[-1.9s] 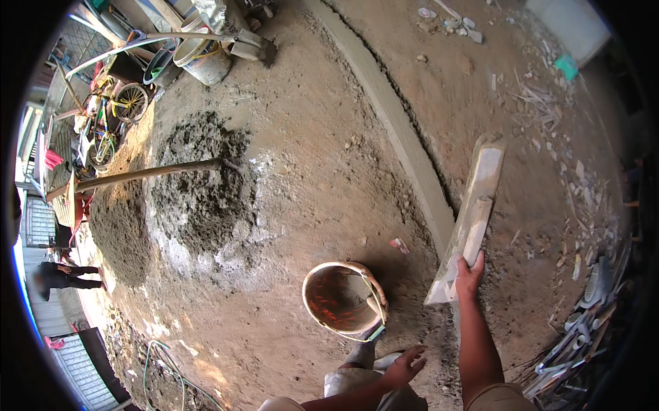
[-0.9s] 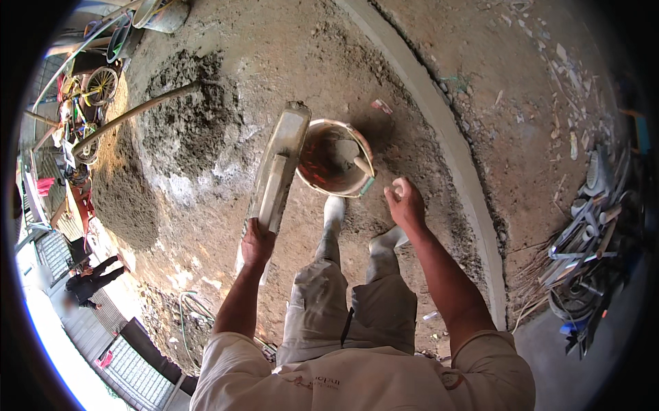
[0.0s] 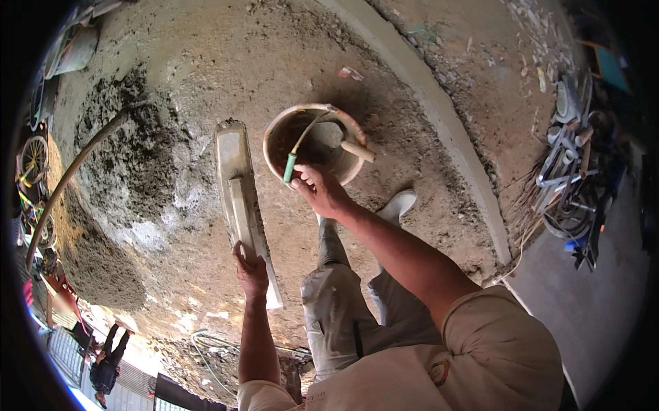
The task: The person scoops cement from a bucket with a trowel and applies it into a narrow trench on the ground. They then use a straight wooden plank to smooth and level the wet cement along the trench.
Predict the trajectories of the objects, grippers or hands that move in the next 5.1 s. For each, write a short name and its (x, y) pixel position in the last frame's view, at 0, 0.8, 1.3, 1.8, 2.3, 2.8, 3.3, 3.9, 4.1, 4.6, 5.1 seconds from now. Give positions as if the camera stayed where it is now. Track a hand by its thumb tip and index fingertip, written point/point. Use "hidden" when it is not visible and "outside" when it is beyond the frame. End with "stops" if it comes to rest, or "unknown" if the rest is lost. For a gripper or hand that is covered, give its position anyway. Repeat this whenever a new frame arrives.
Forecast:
long wooden plastering float: (242, 206) (245, 115) (283, 89) (355, 100) (377, 102) (415, 93) (485, 145) (538, 208) (547, 215) (545, 204) (543, 208)
orange cement bucket with green grip: (314, 146) (308, 148) (332, 144) (362, 150) (372, 154) (385, 178) (422, 199) (486, 232) (501, 233) (510, 221) (517, 226)
metal trowel with wooden handle: (339, 143) (332, 157) (374, 143) (374, 154) (359, 170) (391, 206) (459, 246) (500, 303) (509, 320) (511, 286) (499, 260)
left hand: (258, 259)/(239, 244) (258, 156)/(238, 148) (286, 142)/(276, 132) (340, 132)/(342, 109) (347, 135)/(348, 114) (374, 145)/(375, 115) (447, 183)/(463, 152) (518, 230)/(528, 213) (529, 233)/(538, 217) (533, 218)/(540, 209) (536, 219)/(542, 213)
right hand: (300, 181)/(303, 170) (339, 178)/(343, 171) (386, 169)/(387, 162) (390, 168)/(390, 165) (370, 191)/(371, 178) (407, 249)/(407, 229) (439, 279)/(437, 271) (489, 310)/(487, 307) (499, 322)/(499, 317) (501, 284)/(501, 285) (490, 281)/(494, 277)

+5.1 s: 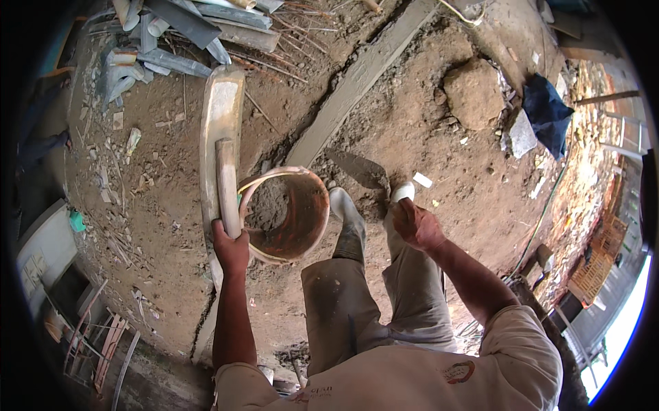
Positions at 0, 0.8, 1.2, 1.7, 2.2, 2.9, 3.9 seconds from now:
long wooden plastering float: (224, 177) (293, 116) (250, 113) (235, 157) (253, 159) (326, 89) (291, 73)
orange cement bucket with green grip: (282, 215) (350, 170) (338, 168) (327, 173) (338, 183) (385, 144) (374, 131)
metal trowel with wooden handle: (371, 178) (338, 181) (360, 182) (476, 81) (402, 104) (393, 142) (397, 151)
left hand: (244, 229)/(229, 222) (304, 176)/(285, 164) (285, 183)/(263, 172) (282, 203)/(259, 197) (298, 209)/(274, 202) (343, 154)/(326, 141) (326, 142)/(305, 130)
right hand: (398, 222)/(396, 205) (362, 200)/(358, 190) (403, 205)/(392, 190) (471, 126)/(475, 112) (421, 137)/(416, 126) (417, 163)/(415, 161) (437, 175)/(427, 164)

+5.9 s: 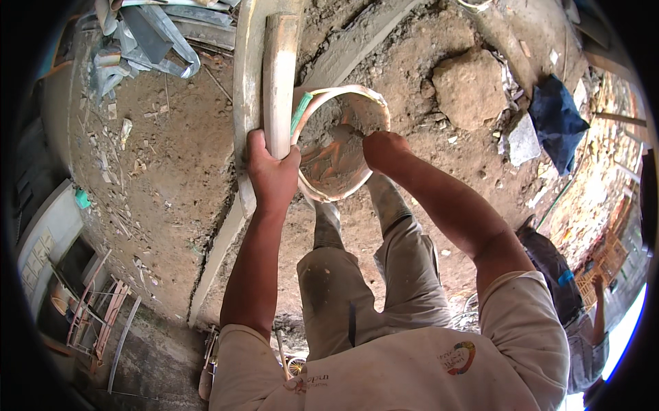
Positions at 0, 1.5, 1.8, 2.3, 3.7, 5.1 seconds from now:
long wooden plastering float: (270, 82) (225, 150) (228, 149) (257, 121) (433, 194) (248, 169)
orange cement bucket with green grip: (339, 143) (310, 173) (310, 180) (332, 177) (426, 242) (452, 256)
metal trowel with wooden handle: (348, 134) (391, 69) (359, 144) (374, 178) (428, 263) (428, 263)
left hand: (293, 146)/(274, 136) (266, 198)/(245, 189) (269, 201)/(250, 191) (286, 189)/(267, 177) (401, 239)/(399, 222) (208, 219)/(206, 193)
right hand: (375, 158)/(375, 154) (399, 104)/(402, 94) (376, 199)/(379, 178) (384, 232)/(390, 207) (418, 227)/(411, 229) (430, 246)/(436, 239)

